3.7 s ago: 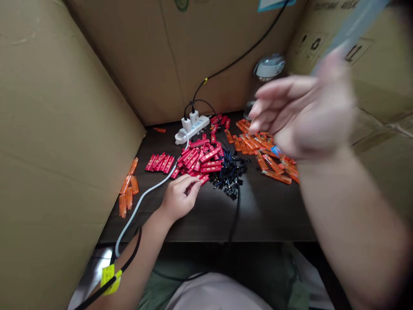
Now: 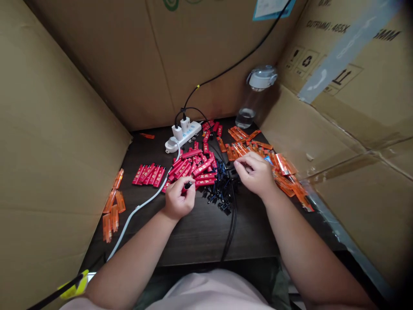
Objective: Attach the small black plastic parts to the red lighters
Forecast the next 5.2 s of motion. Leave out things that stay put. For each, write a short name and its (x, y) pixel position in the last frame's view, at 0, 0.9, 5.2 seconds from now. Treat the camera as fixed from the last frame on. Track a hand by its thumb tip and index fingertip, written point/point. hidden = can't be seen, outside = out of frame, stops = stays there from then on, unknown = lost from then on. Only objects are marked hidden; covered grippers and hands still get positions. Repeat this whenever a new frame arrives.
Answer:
red lighter: (185, 188) (179, 189) (180, 178)
left hand: (193, 184)/(194, 182) (187, 184)/(188, 180) (180, 181)/(185, 176)
right hand: (236, 163)/(234, 165) (251, 159)/(249, 162) (243, 168)/(238, 165)

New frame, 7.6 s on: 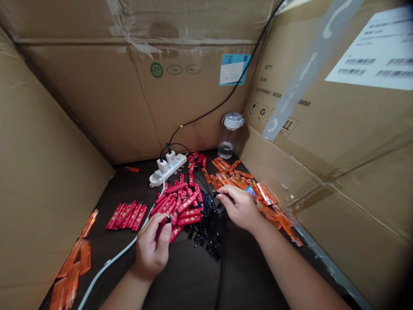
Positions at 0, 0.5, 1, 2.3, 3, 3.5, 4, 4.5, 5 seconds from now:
red lighter: (165, 223) (171, 218) (181, 221) (189, 222) (194, 222) (193, 223) (192, 227) stops
small black plastic part: (216, 195) (212, 197) (197, 215) (203, 215) (200, 217) (198, 218) (197, 224) stops
left hand: (166, 225)/(168, 219) (177, 216)/(177, 212) (195, 221)/(191, 215) (195, 227)/(199, 216) (197, 228)/(202, 219) (197, 228)/(203, 220) (197, 232)/(205, 224) (199, 236)/(206, 233) (199, 236)/(206, 229)
right hand: (219, 196)/(217, 197) (213, 198)/(211, 199) (200, 219)/(199, 219) (208, 213)/(205, 213) (207, 219)/(203, 219) (203, 222)/(199, 222) (202, 229)/(198, 229) (203, 233)/(198, 233) (204, 231)/(201, 234)

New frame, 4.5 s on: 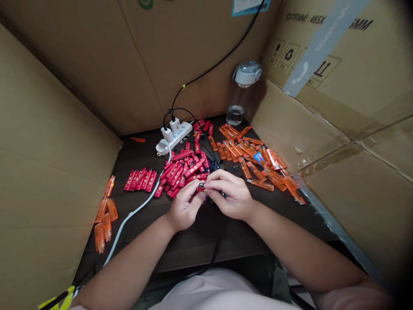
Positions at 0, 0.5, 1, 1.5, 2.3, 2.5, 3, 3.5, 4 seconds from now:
red lighter: (199, 188) (199, 189) (200, 189) (201, 190) (200, 188) (199, 188) (188, 180) stops
left hand: (205, 194)/(211, 192) (205, 195)/(211, 188) (205, 194)/(212, 188) (206, 194)/(213, 188) (205, 194)/(212, 187) (205, 194)/(211, 188) (194, 183)/(194, 173) (191, 180)/(188, 171) (192, 182)/(192, 173)
right hand: (208, 192)/(204, 191) (209, 189)/(206, 192) (209, 188)/(209, 193) (209, 188)/(209, 193) (208, 188)/(208, 193) (209, 188)/(207, 192) (228, 166)/(221, 165) (238, 170)/(234, 168) (235, 170)/(232, 169)

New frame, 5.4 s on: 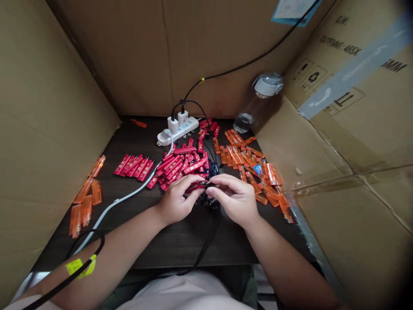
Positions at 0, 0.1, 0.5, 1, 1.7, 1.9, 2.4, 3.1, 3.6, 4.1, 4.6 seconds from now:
red lighter: (196, 185) (197, 185) (197, 186) (199, 187) (199, 186) (200, 186) (200, 186) (199, 185) (179, 174) (173, 181) (175, 180)
left hand: (201, 190)/(205, 181) (201, 190)/(206, 180) (203, 191)/(208, 182) (205, 192)/(208, 182) (205, 191)/(208, 182) (205, 192)/(208, 182) (205, 192)/(208, 182) (204, 191)/(207, 180) (187, 173)/(191, 175) (179, 166)/(182, 179) (179, 168)/(182, 180)
right hand: (209, 191)/(210, 184) (211, 188)/(208, 183) (211, 188)/(207, 185) (212, 190)/(208, 187) (212, 190)/(208, 188) (216, 187)/(215, 184) (212, 188)/(209, 186) (211, 189)/(206, 188) (226, 174)/(223, 172) (211, 188)/(209, 187) (231, 197)/(231, 197)

